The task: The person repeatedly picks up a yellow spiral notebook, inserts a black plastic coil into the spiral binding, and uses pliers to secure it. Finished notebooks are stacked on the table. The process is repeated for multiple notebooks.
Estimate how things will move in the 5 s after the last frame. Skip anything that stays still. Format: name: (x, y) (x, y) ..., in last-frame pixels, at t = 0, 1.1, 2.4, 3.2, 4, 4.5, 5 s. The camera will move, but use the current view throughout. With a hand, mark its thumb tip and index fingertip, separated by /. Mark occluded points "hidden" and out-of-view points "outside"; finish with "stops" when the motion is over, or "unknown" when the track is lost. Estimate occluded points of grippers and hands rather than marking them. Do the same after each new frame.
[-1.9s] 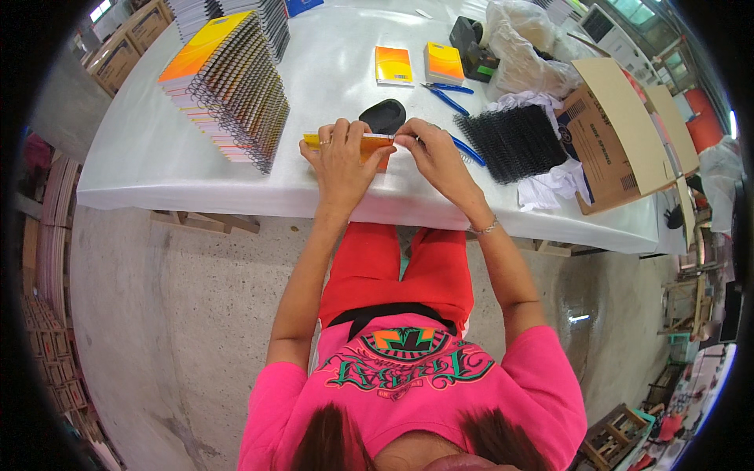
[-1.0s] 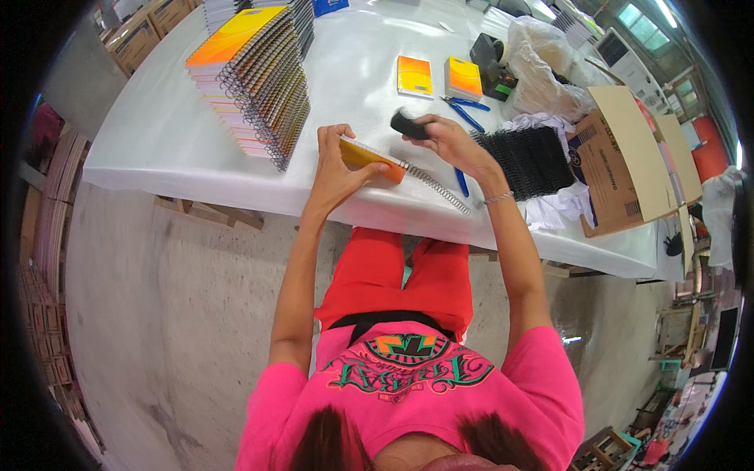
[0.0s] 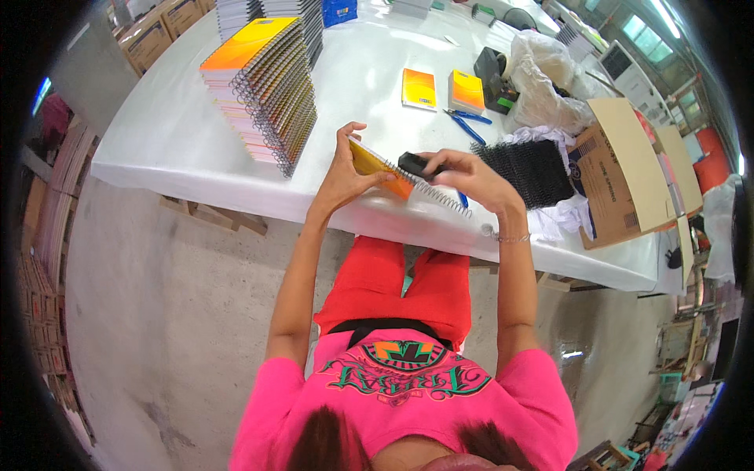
yellow-orange notebook: (379, 171) (385, 170) (407, 164) (408, 162) stops
black spiral coil: (422, 185) (405, 170) (416, 154) (414, 147) (410, 145) stops
black rounded pad tool: (417, 166) (407, 150) (427, 133) stops
blue-handled pliers: (463, 195) (463, 195) (464, 169) (464, 170) (408, 186) (383, 184) (386, 187)
left hand: (394, 177)/(358, 125) (394, 179)/(367, 126) (387, 155)/(382, 151) (388, 151)/(382, 146) (384, 157)/(381, 147) (378, 158)/(381, 147) (371, 162)/(379, 147)
right hand: (428, 176)/(425, 170) (408, 163)/(415, 155) (457, 172)/(480, 148) (459, 188)/(480, 164) (395, 214)/(418, 177) (380, 210)/(399, 172) (383, 210)/(396, 176)

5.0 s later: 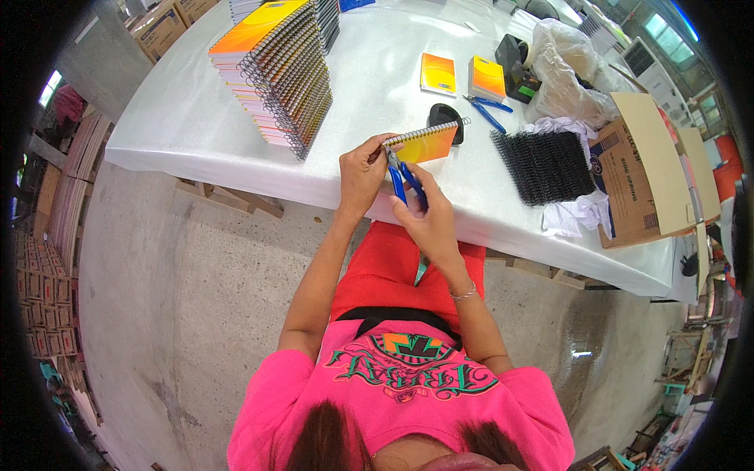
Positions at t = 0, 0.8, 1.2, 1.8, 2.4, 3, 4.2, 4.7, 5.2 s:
yellow-orange notebook: (421, 145) (268, 10) (260, 17) (261, 21) stops
black spiral coil: (425, 131) (309, 39) (242, 3) (243, 13) (244, 15) (236, 19) stops
blue-handled pliers: (399, 175) (487, 168) (491, 168) (488, 168) (488, 169) (487, 169) (493, 168) (512, 168) (512, 168)
left hand: (386, 149)/(395, 134) (217, 5)/outside (216, 19)/(210, 26) (219, 30)/(217, 41) (191, 32)/(232, 25) (166, 46)/(205, 28) (467, 352)/(491, 375) unknown
right hand: (397, 199)/(411, 164) (476, 177)/(490, 157) (477, 176)/(489, 156) (477, 175)/(489, 156) (479, 175)/(490, 156) (477, 175)/(489, 157) (472, 175)/(487, 158) (469, 137)/(468, 128) (495, 86)/(502, 93)

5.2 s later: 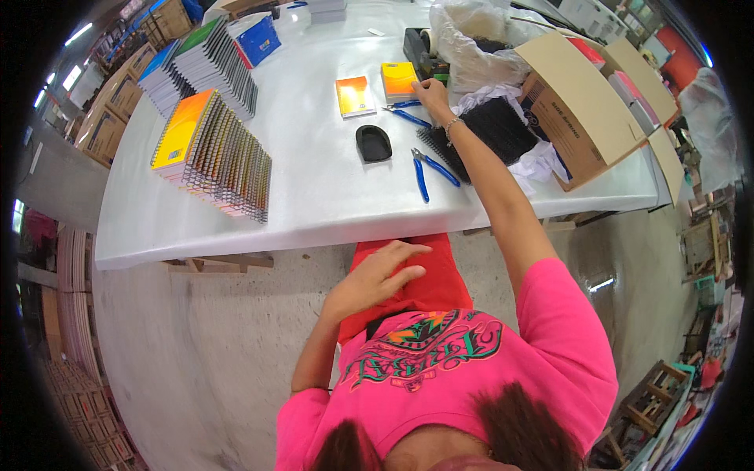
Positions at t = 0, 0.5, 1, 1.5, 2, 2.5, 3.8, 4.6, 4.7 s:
yellow-orange notebook: (399, 79) (401, 67) (377, 182) (369, 182) (367, 182) (370, 182) (354, 181) (349, 183) (346, 185)
black spiral coil: hidden hidden hidden hidden hidden (497, 143) (413, 169) (411, 185) (403, 187)
left hand: (420, 274)/(426, 254) (373, 247)/(378, 230) (371, 184)/(384, 159) (375, 184)/(382, 175) (405, 187)/(381, 174) (404, 184)/(383, 176) (384, 179)/(371, 168) (363, 186)/(334, 169) (360, 188)/(330, 167)
right hand: (410, 83)/(419, 86) (412, 79)/(424, 75) (396, 175)/(392, 163) (512, 137)/(518, 131) (512, 136)/(516, 130) (498, 125)/(505, 110) (396, 172)/(396, 165) (391, 166)/(381, 153) (387, 162)/(375, 141)

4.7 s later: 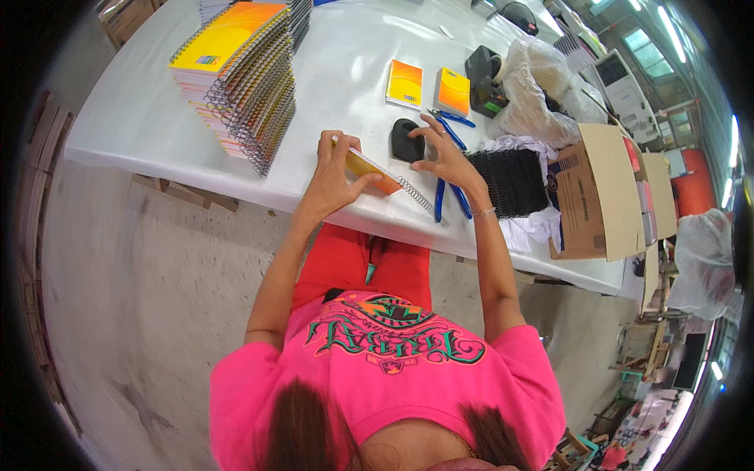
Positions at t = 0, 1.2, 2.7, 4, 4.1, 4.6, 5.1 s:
yellow-orange notebook: (370, 174) (364, 175) (365, 185) (387, 167) stops
black spiral coil: (421, 198) (404, 199) (393, 201) (393, 152) stops
black rounded pad tool: (408, 140) (404, 180) (374, 164) (403, 150) stops
blue-handled pliers: (447, 194) (447, 194) (447, 194) (444, 192) (422, 195) (374, 200) (378, 202)
left hand: (376, 180)/(356, 145) (378, 188)/(357, 139) (379, 197)/(351, 128) (370, 164)/(361, 157) (368, 165)/(361, 158) (354, 167)/(361, 155) (355, 169)/(361, 157)
right hand: (410, 164)/(408, 138) (426, 188)/(424, 185) (382, 186)/(393, 170) (425, 205)/(448, 175) (403, 212)/(426, 176) (361, 224)/(376, 182) (365, 221)/(376, 183)

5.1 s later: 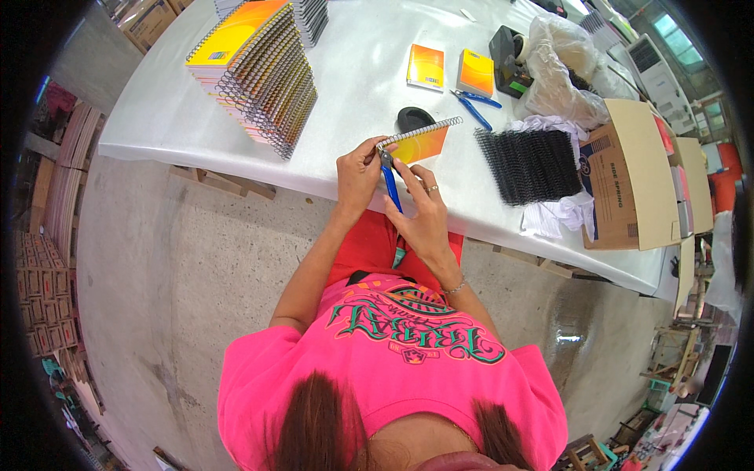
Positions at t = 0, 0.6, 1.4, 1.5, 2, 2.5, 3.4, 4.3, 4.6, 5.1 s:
yellow-orange notebook: (415, 145) (391, 139) (202, 4) (212, 14) (243, 34) (246, 36) (238, 28) stops
yellow-orange notebook: (477, 72) (477, 72) (477, 72) (477, 72) (477, 72) (477, 72) (472, 74) (415, 161) (405, 159) (379, 157)
black spiral coil: (419, 131) (393, 117) outside (235, 9) (260, 38) (265, 35) (258, 32) stops
blue-handled pliers: (392, 177) (456, 166) (461, 157) (461, 157) (459, 157) (461, 157) (468, 160) stops
left hand: (380, 149)/(386, 138) (366, 138)/(361, 126) outside outside outside/(305, 7) outside/(303, 12) (368, 199)/(385, 183) (402, 162)/(424, 131) (390, 164)/(414, 144) (365, 162)/(388, 145)
right hand: (388, 200)/(398, 162) (444, 180)/(450, 153) (452, 169)/(460, 150) (451, 169)/(460, 150) (453, 170)/(461, 151) (453, 171)/(461, 152) (475, 85)/(485, 93) (428, 162)/(423, 145) (433, 163)/(438, 149) (548, 183)/(559, 180)

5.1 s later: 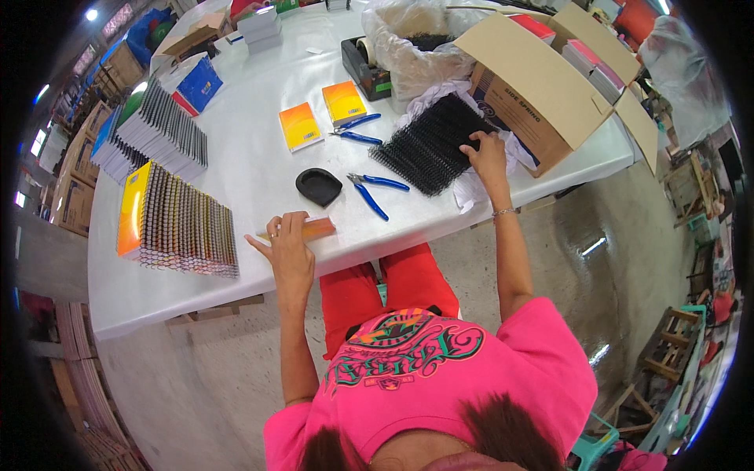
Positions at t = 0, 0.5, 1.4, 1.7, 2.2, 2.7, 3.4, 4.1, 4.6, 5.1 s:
black spiral coil: hidden hidden hidden hidden (472, 159) (426, 143) (370, 201) (368, 203) (364, 205) (368, 211)
left hand: (295, 242)/(303, 216) (328, 221)/(309, 215) (335, 216)/(311, 217) (335, 215)/(313, 217) (333, 214)/(316, 214) (334, 214)/(318, 212) (332, 216)/(320, 208) stops
right hand: (465, 147)/(473, 138) (462, 153)/(470, 139) (478, 139)/(483, 134) (479, 139)/(484, 133) (492, 127)/(489, 123) (465, 118)/(453, 112) (337, 208)/(334, 199) (341, 213)/(335, 206) (345, 207)/(335, 197) (345, 213)/(341, 205)

